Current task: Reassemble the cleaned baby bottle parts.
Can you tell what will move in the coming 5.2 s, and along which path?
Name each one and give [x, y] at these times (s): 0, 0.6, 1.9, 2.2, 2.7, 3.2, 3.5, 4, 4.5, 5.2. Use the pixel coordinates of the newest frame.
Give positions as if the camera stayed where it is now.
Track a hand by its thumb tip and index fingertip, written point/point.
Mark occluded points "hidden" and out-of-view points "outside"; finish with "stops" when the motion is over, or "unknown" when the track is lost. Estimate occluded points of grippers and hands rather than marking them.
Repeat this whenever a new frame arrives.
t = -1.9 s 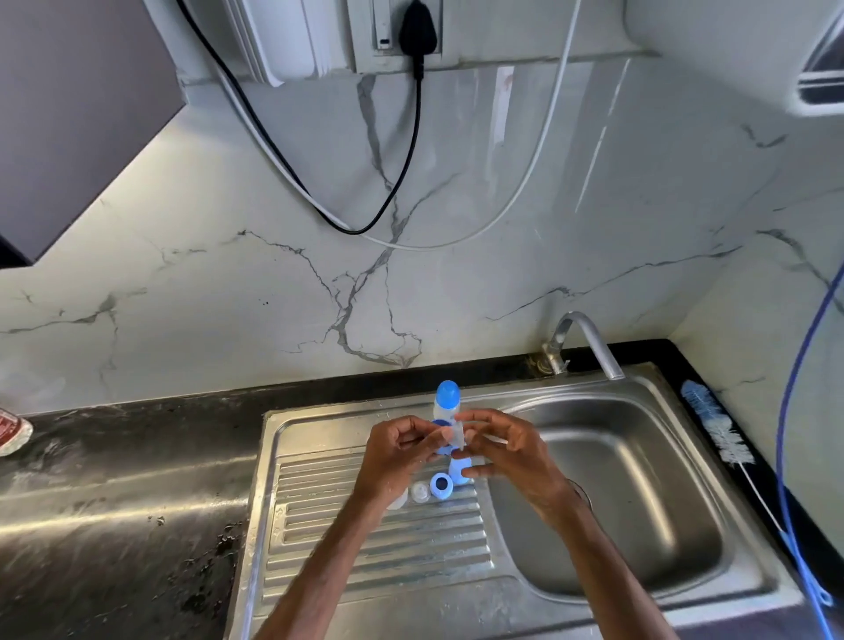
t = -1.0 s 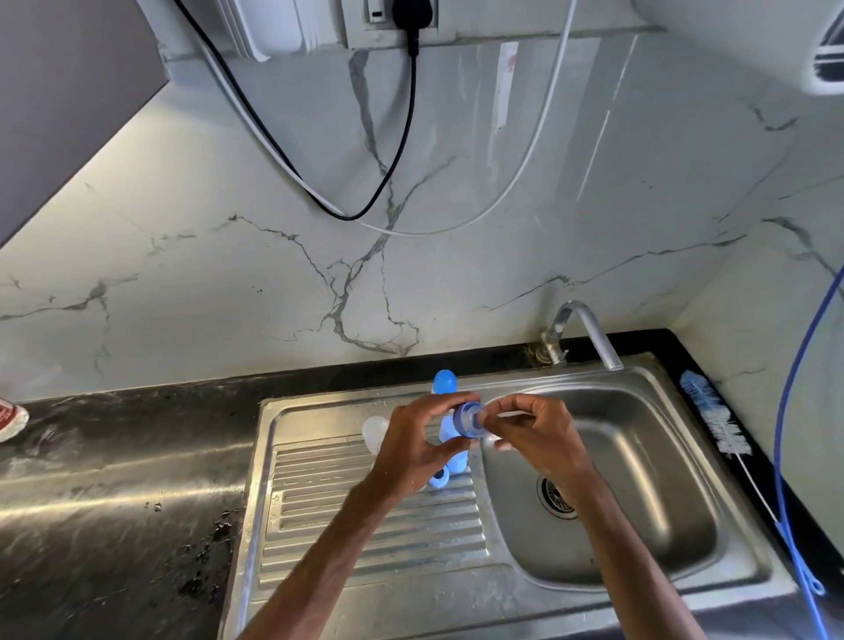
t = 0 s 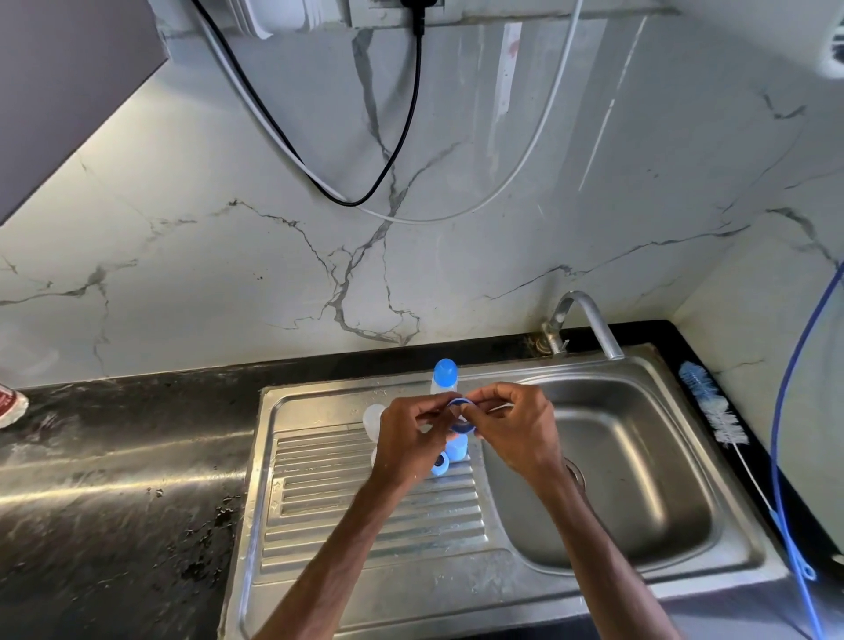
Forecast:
blue bottle collar ring: [460, 414] [428, 418] [418, 409] [427, 402] [438, 392] [432, 384] [434, 374] [443, 382] [446, 383] [440, 391]
clear silicone nipple: [462, 414] [444, 419] hidden hidden hidden hidden [455, 379] [468, 385] hidden hidden
clear baby bottle body: [374, 421] [374, 421] [374, 421] [374, 421] [379, 403] [381, 396] [392, 388] [406, 390] [409, 389] [405, 397]
left hand: [462, 407]/[465, 399] [419, 378]/[445, 416] [406, 372]/[431, 415] [395, 381]/[421, 414] [397, 396]/[376, 387] [392, 391]/[375, 380] [393, 374]/[390, 373] [406, 378]/[412, 372] [410, 380]/[413, 367] [407, 394]/[410, 374]
right hand: [461, 405]/[467, 399] [446, 419]/[439, 406] [429, 424]/[426, 391] [424, 422]/[416, 409] [451, 404]/[450, 396] [442, 399]/[438, 377] [433, 397]/[434, 365] [445, 378]/[447, 375] [448, 367]/[447, 396] [440, 382]/[435, 394]

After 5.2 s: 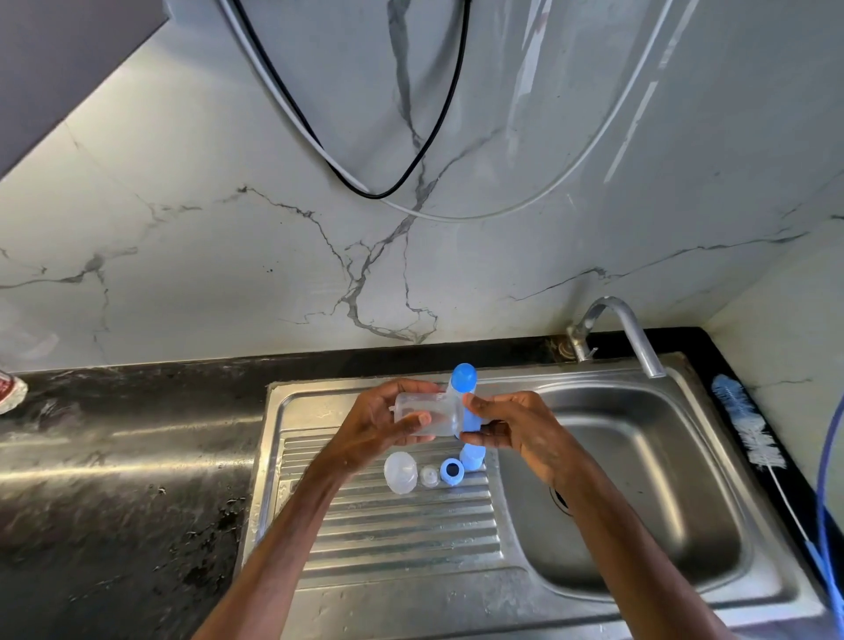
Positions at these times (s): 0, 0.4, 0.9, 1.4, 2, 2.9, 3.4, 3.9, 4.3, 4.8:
blue bottle collar ring: [470, 413] [425, 393] [426, 404] [449, 411] [445, 398] [418, 384] stops
clear baby bottle body: [427, 414] [390, 401] [391, 413] [412, 415] [412, 411] [417, 395] stops
light blue bottle cap: [464, 428] [464, 428] [467, 414] [475, 403] [463, 387] [419, 370] stops
blue bottle collar ring: [452, 471] [452, 471] [452, 471] [452, 471] [452, 471] [452, 471] [452, 471] [446, 468] [480, 438] [501, 451]
clear silicone nipple: [430, 476] [430, 476] [430, 476] [430, 476] [430, 476] [430, 476] [430, 476] [430, 476] [442, 463] [460, 444]
left hand: [430, 411]/[433, 387] [394, 400]/[388, 383] [395, 412]/[390, 396] [413, 405]/[420, 394] [421, 434]/[419, 387] [431, 408]/[413, 376] [428, 414]/[404, 368] [412, 435]/[414, 424] [438, 479]/[434, 451] [456, 444]/[458, 428]
right hand: [466, 400]/[459, 409] [471, 413]/[482, 413] [465, 424]/[477, 410] [477, 417]/[476, 384] [451, 387]/[461, 380] [475, 405]/[470, 401] [470, 445]/[466, 429] [456, 476]/[444, 455] [476, 451]/[482, 425] [509, 457]/[506, 434]

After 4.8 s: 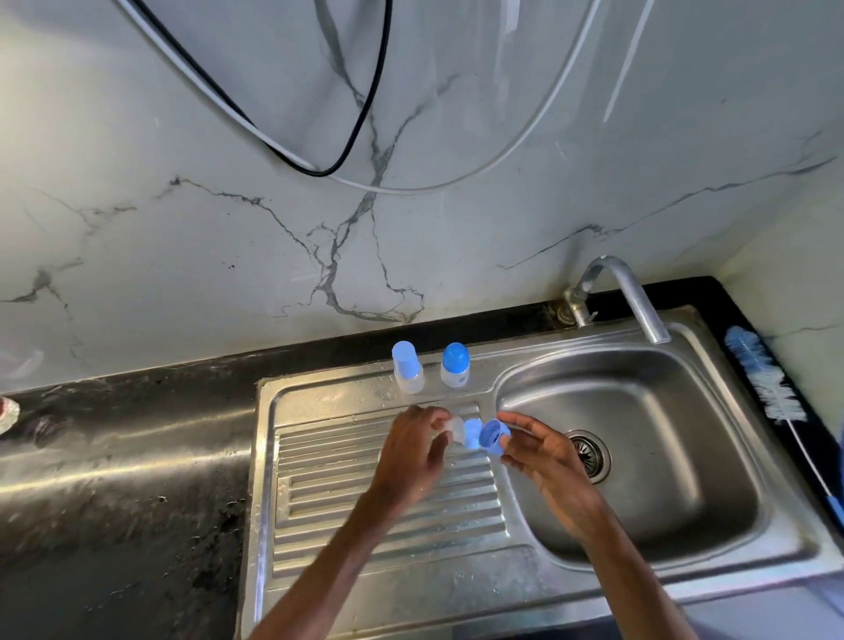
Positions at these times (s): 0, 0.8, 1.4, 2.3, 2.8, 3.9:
blue bottle collar ring: [494, 437] [492, 478] [479, 454] [486, 464] [469, 458] [448, 451]
clear silicone nipple: [454, 429] [491, 461] [501, 469] [486, 466] [466, 457] [459, 458]
left hand: [447, 432]/[449, 415] [482, 460]/[487, 445] [491, 479]/[480, 425] [483, 463]/[475, 440] [468, 456]/[472, 453] [469, 503]/[454, 470]
right hand: [503, 444]/[499, 417] [497, 454]/[487, 434] [507, 463]/[509, 448] [485, 459]/[493, 447] [501, 457]/[484, 441] [466, 464]/[453, 458]

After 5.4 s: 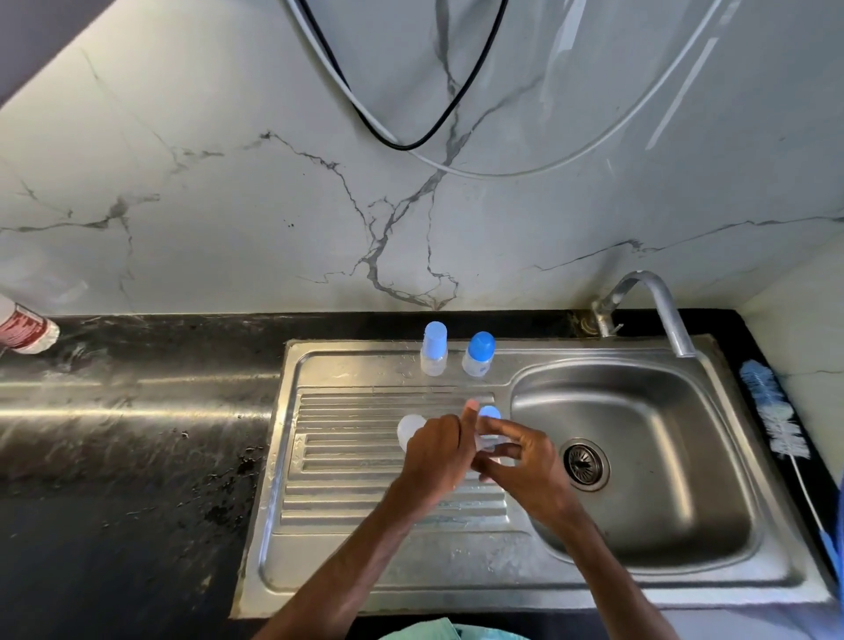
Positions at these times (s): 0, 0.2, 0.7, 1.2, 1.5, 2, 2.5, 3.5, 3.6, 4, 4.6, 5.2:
blue bottle collar ring: hidden [471, 434] [477, 437] [489, 444] [496, 446] [496, 444] [489, 439] [478, 449] [476, 438] [450, 407] [462, 404] [463, 397]
clear silicone nipple: hidden hidden [496, 446] [513, 449] hidden hidden hidden [497, 461] [494, 449] [468, 410] [482, 407] hidden
clear baby bottle body: [410, 431] [410, 431] [419, 430] [445, 431] [455, 427] [452, 423] [448, 416] [442, 419] [438, 416] [415, 400] stops
light blue bottle cap: [489, 416] [489, 416] [489, 416] [489, 416] [489, 416] [489, 416] [489, 416] [489, 416] [489, 416] [486, 421] [519, 399] [488, 400]
left hand: [485, 462]/[468, 418] [485, 421]/[468, 402] [430, 454]/[423, 415] [451, 421]/[448, 417] [467, 425]/[460, 403] [465, 426]/[453, 391] [462, 420]/[452, 384] [456, 434]/[447, 394] [453, 431]/[440, 394] [430, 399]/[414, 386] [431, 393]/[427, 384] [437, 395]/[427, 378]
right hand: [466, 458]/[471, 424] [462, 450]/[461, 422] [469, 448]/[476, 418] [486, 463]/[488, 421] [501, 439]/[503, 423] [504, 425]/[489, 439] [492, 427]/[484, 433] [479, 427]/[464, 439] [492, 412]/[472, 430] [486, 433]/[480, 409] [508, 407]/[511, 382] [478, 393]/[480, 383]

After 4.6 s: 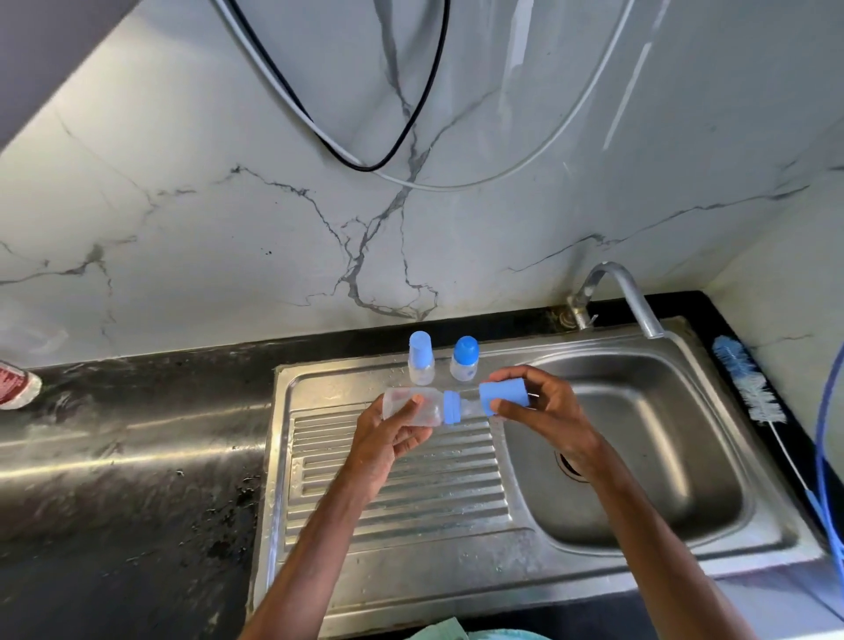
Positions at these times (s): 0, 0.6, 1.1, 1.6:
blue bottle collar ring: [451, 408] [450, 400] [428, 404] [377, 383]
clear baby bottle body: [413, 406] [410, 404] [413, 427] [383, 392]
light blue bottle cap: [504, 396] [475, 399] [438, 382] [369, 371]
left hand: [420, 399]/[415, 393] [425, 401]/[414, 386] [429, 437]/[418, 389] [406, 387]/[381, 383]
right hand: [494, 405]/[495, 380] [464, 394]/[466, 385] [421, 394]/[441, 380] [414, 383]/[430, 366]

